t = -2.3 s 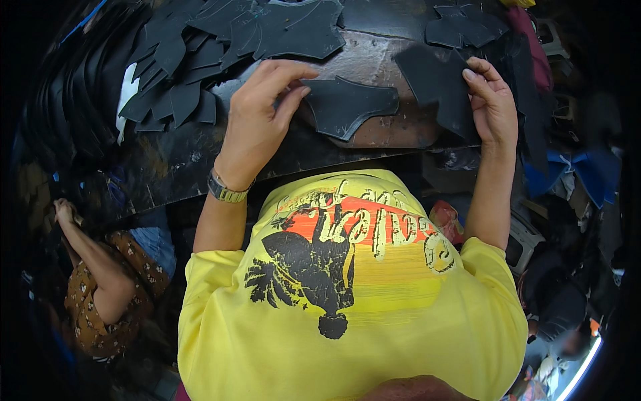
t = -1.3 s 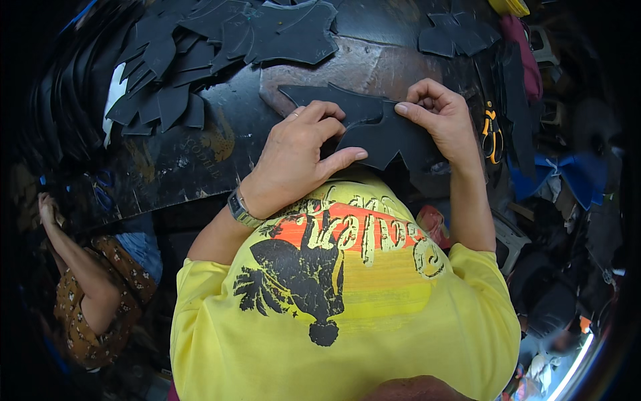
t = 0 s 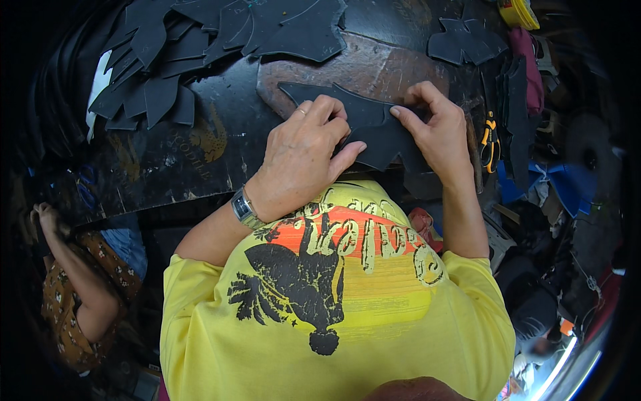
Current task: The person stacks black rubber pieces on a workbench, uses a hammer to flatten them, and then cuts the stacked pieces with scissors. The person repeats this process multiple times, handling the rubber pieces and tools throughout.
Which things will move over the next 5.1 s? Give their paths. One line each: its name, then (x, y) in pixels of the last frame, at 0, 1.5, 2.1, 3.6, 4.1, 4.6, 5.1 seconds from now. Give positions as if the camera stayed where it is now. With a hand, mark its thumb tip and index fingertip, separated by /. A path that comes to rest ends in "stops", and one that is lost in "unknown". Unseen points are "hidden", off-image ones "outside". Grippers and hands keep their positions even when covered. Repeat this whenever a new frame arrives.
black pointed rubber piece: (346, 105) (335, 108) (339, 104) (312, 104) (341, 161) (321, 158) (322, 157)
black notched rubber piece: (389, 140) (348, 140) (349, 134) (403, 144) (399, 146) (375, 145) (374, 144)
black wing-shaped rubber piece: (464, 42) (464, 42) (464, 42) (464, 42) (464, 42) (449, 40) (402, 9)
left hand: (357, 148)/(339, 135) (316, 150)/(326, 125) (317, 145)/(328, 120) (392, 142)/(399, 107) (380, 148)/(387, 112) (358, 128)/(354, 114) (361, 127)/(354, 114)
right hand: (398, 107)/(409, 99) (368, 169)/(372, 133) (374, 163)/(373, 132) (455, 96)/(465, 69) (467, 79)/(477, 63) (458, 52)/(475, 31) (460, 31)/(466, 14)

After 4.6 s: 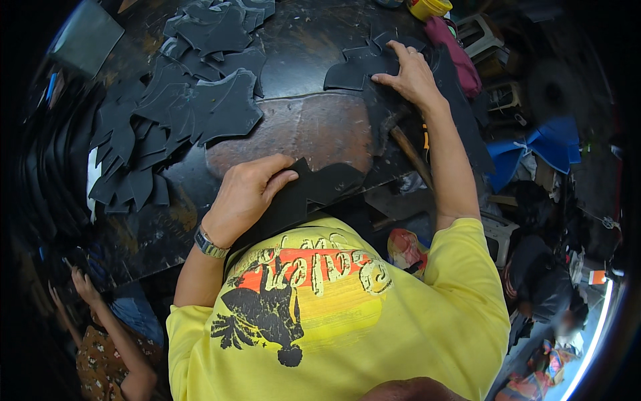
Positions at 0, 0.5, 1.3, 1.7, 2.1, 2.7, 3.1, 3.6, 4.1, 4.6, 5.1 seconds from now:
black pointed rubber piece: hidden hidden hidden (405, 30) (321, 96) (295, 105) (287, 98) (287, 96) (280, 94) (296, 88) (328, 148)
black notched piece with teal backing: hidden hidden hidden (407, 27) (344, 87) (353, 42) (363, 47) (362, 45) (414, 31) (367, 51) (367, 51)
black wing-shaped rubber piece: (361, 66) (306, 65) stops
left hand: (295, 177)/(290, 166) (298, 176)/(291, 166) (300, 179)/(291, 169) (301, 178)/(292, 167) (306, 151)/(303, 131) (285, 112)/(307, 123) (284, 111)/(301, 120) (283, 111)/(302, 122) (266, 106)/(289, 113) (293, 125)/(300, 122) (239, 177)/(235, 156)
right hand: (380, 72)/(390, 43) (374, 51)/(375, 32) (390, 32)/(393, 11) (417, 12)/outside (354, 66)/(324, 45) (368, 62)/(416, 26) (377, 66)/(416, 45) (374, 63)/(414, 45) (418, 40)/(451, 27) (337, 95)/(330, 82) (347, 121)/(337, 108)

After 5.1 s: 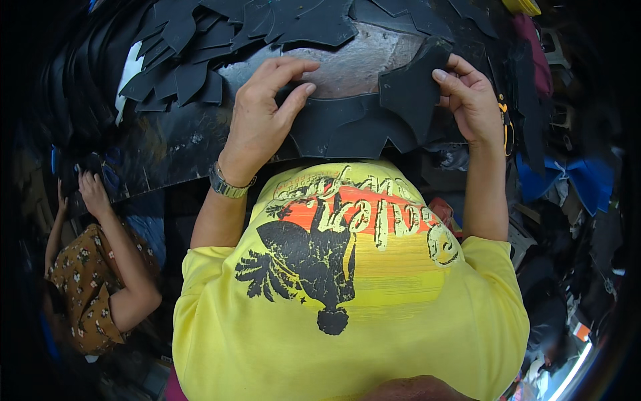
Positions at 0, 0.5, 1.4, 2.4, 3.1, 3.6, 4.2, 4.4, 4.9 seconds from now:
black pointed rubber piece: (320, 120) (302, 133) (326, 151) (305, 148) (301, 148) (308, 150) (325, 147) (328, 143) (334, 149)
black notched rubber piece: (373, 135) (383, 139) (389, 133) (384, 128) (385, 130) (390, 133) (395, 127) (403, 119) (404, 118)
black pointed rubber piece: (413, 90) (429, 95) (414, 95) (412, 94) (412, 92) (417, 93) (433, 84) (439, 62) (431, 53)
left hand: (315, 89)/(317, 66) (384, 139)/(384, 115) (368, 128)/(374, 103) (365, 128)/(374, 108) (356, 135)/(378, 109) (350, 143)/(384, 112) (411, 107)/(433, 77) (410, 97)/(439, 80) (410, 97)/(428, 73)
right hand: (440, 71)/(431, 56) (428, 72)/(417, 61) (411, 130)/(429, 129) (410, 120)/(426, 123) (409, 125)/(425, 122) (412, 124)/(425, 124) (417, 114)/(432, 115) (427, 114)/(434, 110) (426, 113)/(426, 128)

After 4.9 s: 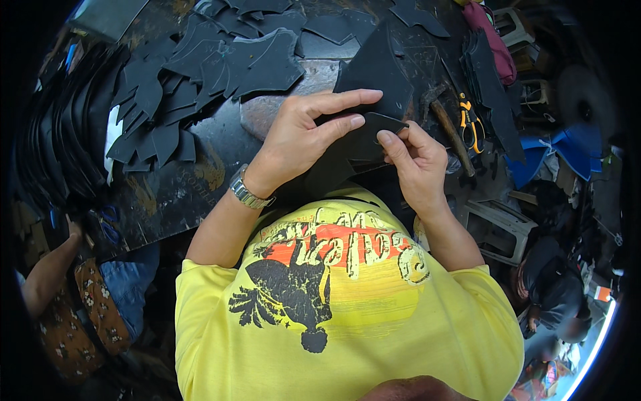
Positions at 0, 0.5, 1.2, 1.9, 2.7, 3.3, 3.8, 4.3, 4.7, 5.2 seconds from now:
black pointed rubber piece: (301, 186) (298, 188) (272, 127) (279, 123) (288, 123) (281, 128) stops
black notched rubber piece: (356, 146) (355, 151) (347, 123) (340, 123) (345, 125) (343, 121) (341, 129) stops
black pointed rubber piece: (375, 74) (386, 78) (391, 100) (385, 103) (398, 97) (386, 101) (391, 99) (389, 103) (394, 100) (393, 96)
wooden-handled hammer: (443, 118) (443, 118) (437, 111) (433, 131) (389, 117) (410, 87) (370, 116) (327, 153) (360, 120) (383, 104)
left hand: (360, 124)/(374, 96) (358, 131)/(378, 104) (360, 177)/(368, 125) (279, 160)/(273, 130) (285, 159)/(286, 138) (249, 140)/(241, 119) (256, 140)/(251, 120) stops
right hand: (380, 134)/(386, 148) (385, 126)/(381, 128) (416, 139)/(414, 137) (436, 152)/(442, 133) (403, 140)/(406, 109) (393, 130)/(395, 89) (375, 150)/(376, 114) (349, 177)/(335, 138) (373, 144)/(369, 112) (394, 135)/(394, 104)

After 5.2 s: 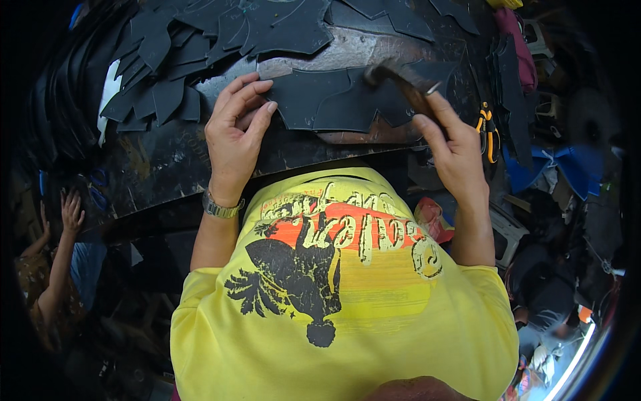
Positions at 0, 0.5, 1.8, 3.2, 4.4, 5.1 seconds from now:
black pointed rubber piece: (303, 95) (300, 95) (269, 94) (322, 114) hidden hidden
black notched rubber piece: (369, 103) (369, 100) (337, 97) (375, 133) hidden hidden
black pointed rubber piece: (423, 80) (407, 90) (396, 79) (426, 135) hidden hidden
black notched piece with teal backing: (455, 12) (455, 12) (455, 12) (455, 12) outside (372, 100)
wooden-handled hammer: (409, 86) (414, 71) (461, 102) (454, 93) stops
left hand: (270, 106)/(267, 82) (276, 107)/(273, 83) (257, 110)/(249, 85) (329, 129)/(338, 129) (321, 130)/(332, 120) (290, 81)/(287, 63)
right hand: (419, 119)/(421, 89) (412, 115)/(416, 78) (452, 135)/(463, 117) (424, 141)/(437, 114) (448, 12)/(461, 5) (393, 82)/(389, 47)

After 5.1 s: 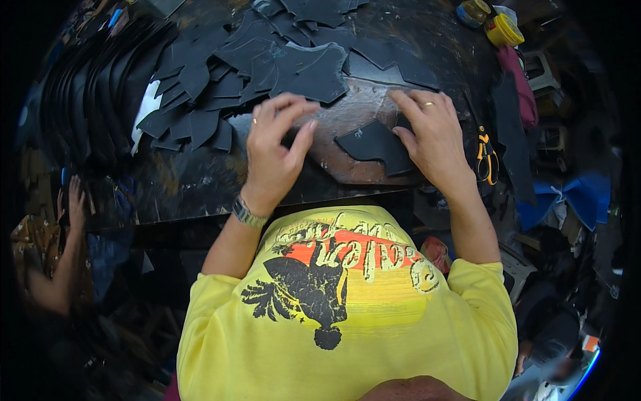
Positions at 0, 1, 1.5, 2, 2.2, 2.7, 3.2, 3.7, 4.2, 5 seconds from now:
black notched piece with teal backing: (379, 145) (390, 148) (439, 200) (394, 184) (396, 191) (390, 162) (378, 155) (371, 154) (365, 158) (359, 158)
black pointed rubber piece: (311, 73) (332, 127) (350, 138) (333, 136) stops
left hand: (311, 125)/(309, 108) (309, 128)/(304, 112) (346, 155)/(341, 130) (370, 192)/(374, 177) (366, 189)/(366, 171) (352, 168)/(355, 154) (356, 168)/(354, 143) (356, 166)/(356, 143) (354, 176)/(356, 149) (352, 177)/(357, 165)
right hand: (401, 128)/(397, 97) (420, 151)/(421, 110) (428, 180)/(426, 122) (400, 165)/(399, 152) (401, 172)/(403, 164) (399, 137)/(401, 127) (392, 130)/(392, 125) (390, 133)/(391, 127) (389, 128)/(390, 120) (378, 151)/(386, 132)

